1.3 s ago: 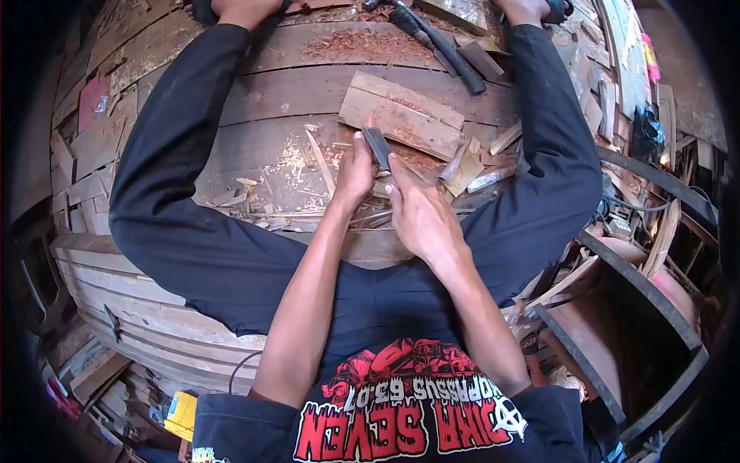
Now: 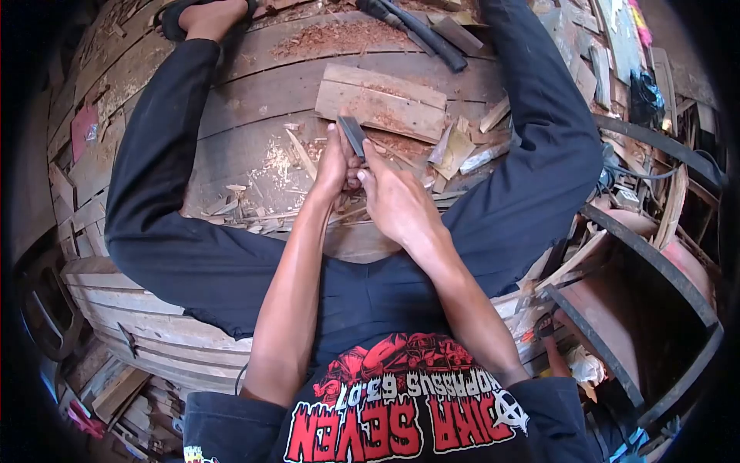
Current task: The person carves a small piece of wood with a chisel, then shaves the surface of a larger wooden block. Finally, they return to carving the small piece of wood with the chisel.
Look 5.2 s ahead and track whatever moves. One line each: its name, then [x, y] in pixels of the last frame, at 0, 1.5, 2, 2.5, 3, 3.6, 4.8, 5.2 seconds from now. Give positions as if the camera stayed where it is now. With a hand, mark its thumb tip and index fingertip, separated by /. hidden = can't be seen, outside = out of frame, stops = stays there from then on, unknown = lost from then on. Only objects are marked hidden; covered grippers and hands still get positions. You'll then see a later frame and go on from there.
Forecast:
chisel with green and black handle: [360, 148] [356, 149] [432, 134] [373, 137] [363, 138] [365, 133] [388, 143] [353, 131]
small reddish wooden peg: [347, 148] [344, 148] [348, 149] [345, 138] [351, 135] [350, 132] [336, 134] [335, 133]
left hand: [335, 121]/[362, 142] [333, 120]/[364, 132] [339, 125]/[358, 146] [335, 115]/[359, 133] [335, 115]/[357, 117] [335, 111]/[359, 138] [328, 116]/[345, 133] [330, 118]/[337, 106]
right hand: [368, 173]/[375, 143] [361, 170]/[371, 143] [426, 138]/[437, 105] [391, 166]/[386, 134] [376, 165]/[376, 136] [375, 164]/[378, 140] [391, 153]/[387, 118] [370, 158]/[368, 126]

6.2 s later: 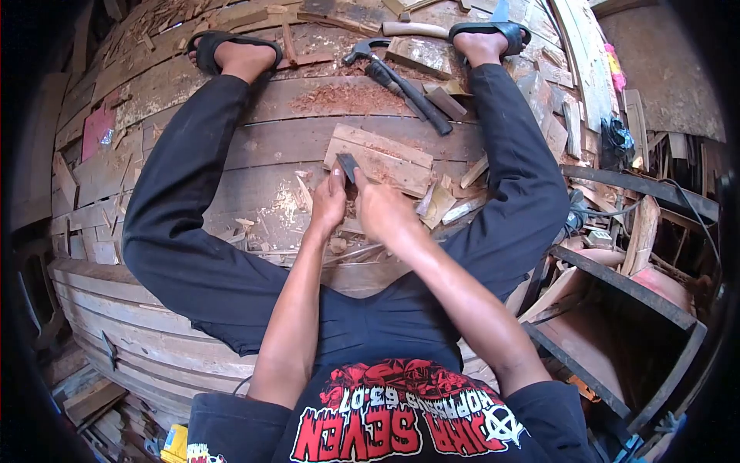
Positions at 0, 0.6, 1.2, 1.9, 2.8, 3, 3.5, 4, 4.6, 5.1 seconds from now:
chisel with green and black handle: [351, 177] [352, 174] [377, 184] [363, 188] [354, 185] [358, 177] [387, 182] [362, 185] stops
small reddish wooden peg: [340, 185] [347, 188] [346, 193] [351, 194] [351, 197] [361, 194] [353, 194] stops
left hand: [336, 170]/[343, 183] [344, 174]/[351, 180] [337, 169]/[359, 186] [338, 170]/[357, 195] [337, 166]/[363, 181] [350, 176]/[372, 197] [346, 172]/[363, 190] [343, 171]/[358, 191] [346, 171]/[356, 181] [352, 174]/[359, 182]
right hand: [364, 198]/[364, 171] [363, 192]/[367, 171] [390, 199]/[385, 177] [380, 205]/[376, 181] [375, 210]/[372, 182] [370, 197]/[369, 176] [399, 193]/[392, 169] [379, 198]/[370, 177] [373, 208]/[367, 177] [368, 206]/[366, 180]

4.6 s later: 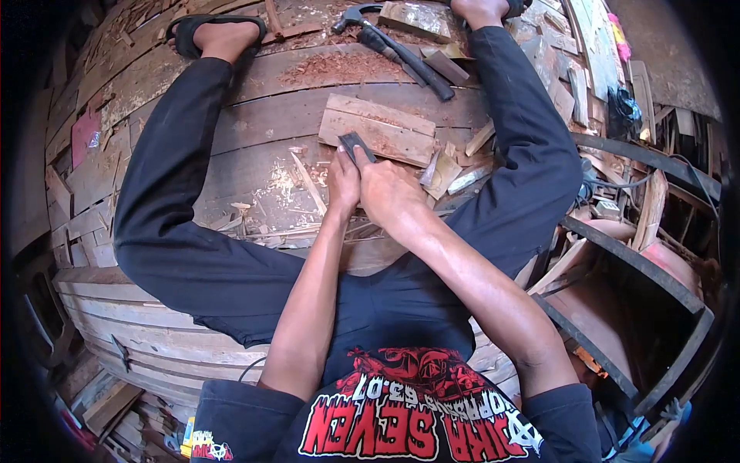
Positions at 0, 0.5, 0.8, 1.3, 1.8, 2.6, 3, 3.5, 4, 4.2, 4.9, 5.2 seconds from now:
chisel with green and black handle: [356, 152] [358, 152] [366, 155] [370, 161] [359, 162] [357, 157] [354, 151] [353, 149] [381, 153] [388, 157] [368, 166] [365, 166]
left hand: [343, 144]/[354, 153] [350, 146]/[357, 154] [344, 144]/[358, 143] [334, 142]/[356, 157] [333, 144]/[355, 168] [333, 145]/[359, 162] [328, 141]/[359, 155] [331, 142]/[358, 152] [334, 145]/[357, 159] [337, 148]/[358, 162] [337, 146]/[356, 179] [334, 146]/[357, 179]
right hand: [373, 181]/[365, 149] [368, 180]/[365, 152] [377, 160]/[365, 135] [383, 171]/[373, 150] [380, 183]/[373, 157] [375, 186]/[368, 153] [371, 184]/[367, 150] [356, 165]/[358, 139] [385, 157]/[375, 132] [391, 161]/[386, 134] [384, 179]/[378, 158] [382, 180]/[377, 159]

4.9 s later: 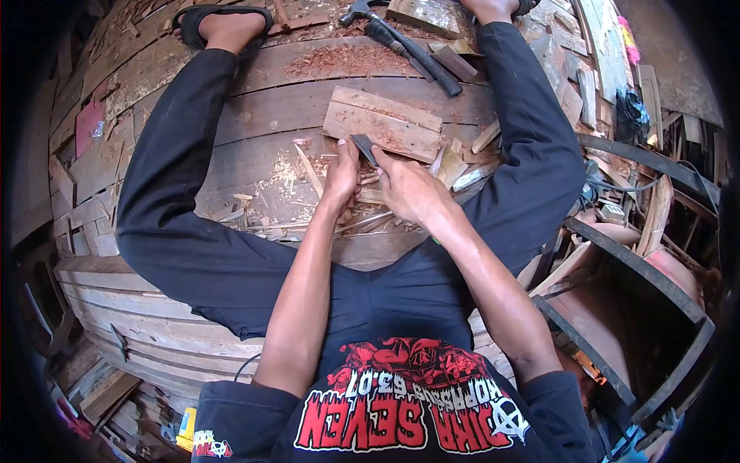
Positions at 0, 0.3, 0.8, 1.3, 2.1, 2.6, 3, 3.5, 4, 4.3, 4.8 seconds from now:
chisel with green and black handle: [372, 160] [369, 159] [359, 149] [405, 141] [356, 142] [359, 146] [353, 144] [352, 144] [352, 145] [348, 136] [381, 144]
small reddish wooden peg: [354, 162] [354, 163] [355, 167] [344, 156] [347, 151] [344, 152] [344, 156] [344, 155] [344, 154] [343, 153] [344, 143]
left hand: [341, 138]/[360, 172] [339, 139]/[361, 173] [348, 140]/[370, 171] [335, 136]/[352, 147] [354, 145]/[346, 128] [350, 142]/[345, 127] [353, 141]/[348, 140] [360, 138]/[351, 145] [361, 138]/[350, 145] [363, 142]/[352, 141] [351, 143]/[345, 127]
right hand: [388, 173]/[383, 151] [386, 174]/[381, 152] [375, 175]/[371, 144] [398, 138]/[396, 112] [373, 162]/[368, 135] [376, 159]/[368, 135] [373, 174]/[368, 144] [367, 171]/[365, 141] [365, 171]/[365, 150] [362, 166]/[363, 148] [381, 150]/[372, 137]

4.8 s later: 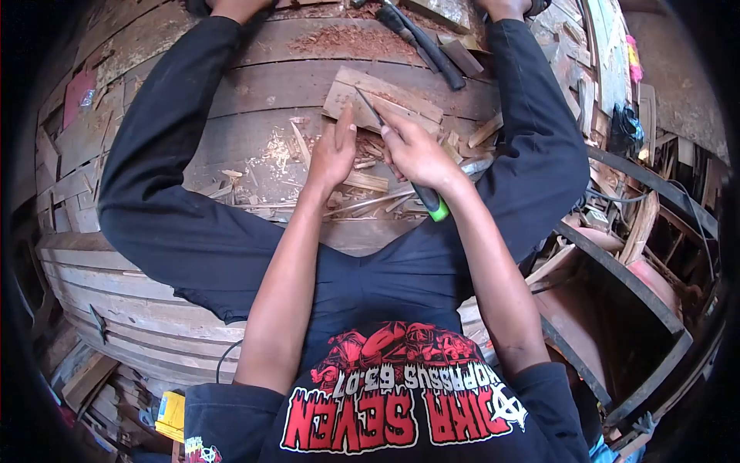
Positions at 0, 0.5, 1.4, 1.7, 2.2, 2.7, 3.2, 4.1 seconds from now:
chisel with green and black handle: [385, 130] [359, 136] [351, 132] [345, 120] [412, 109] [417, 148] [415, 116] [406, 116]
small reddish wooden peg: [345, 125] [339, 135] [340, 138] [340, 136] [340, 127] [326, 102] [334, 111] [363, 157]
left hand: [353, 126]/[347, 109] [331, 118]/[341, 117] [336, 119]/[346, 117] [337, 123]/[348, 127] [339, 123]/[340, 115] [345, 107]/[328, 86] [348, 112]/[355, 77] [354, 115]/[362, 113]
right hand: [385, 136]/[375, 122] [376, 152]/[368, 129] [368, 163]/[365, 135] [361, 143]/[357, 122] [409, 119]/[419, 105] [412, 149]/[415, 164] [409, 113]/[409, 118] [394, 129]/[408, 125]

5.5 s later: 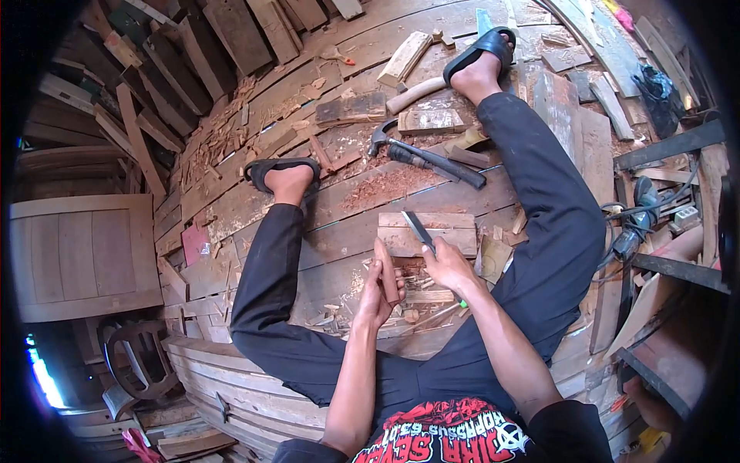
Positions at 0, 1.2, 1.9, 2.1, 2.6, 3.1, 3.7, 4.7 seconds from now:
chisel with green and black handle: [429, 245] [411, 273] [402, 272] [403, 265] [432, 266] [409, 268] [400, 268] [404, 275]
small reddish wooden peg: [386, 272] [393, 271] [399, 273] [400, 270] [398, 261] [396, 275] [395, 274] [393, 268]
left hand: [376, 261]/[393, 265] [399, 267]/[390, 256] [405, 267]/[397, 267] [407, 270]/[395, 268] [403, 264]/[402, 264] [383, 259]/[406, 266] [383, 256]/[406, 268] [380, 253]/[403, 276]
right hand: [426, 247]/[434, 250] [414, 279]/[426, 283] [403, 279]/[418, 283] [403, 268]/[419, 276] [426, 270]/[437, 249] [408, 272]/[404, 249] [400, 272]/[400, 255] [404, 279]/[403, 260]

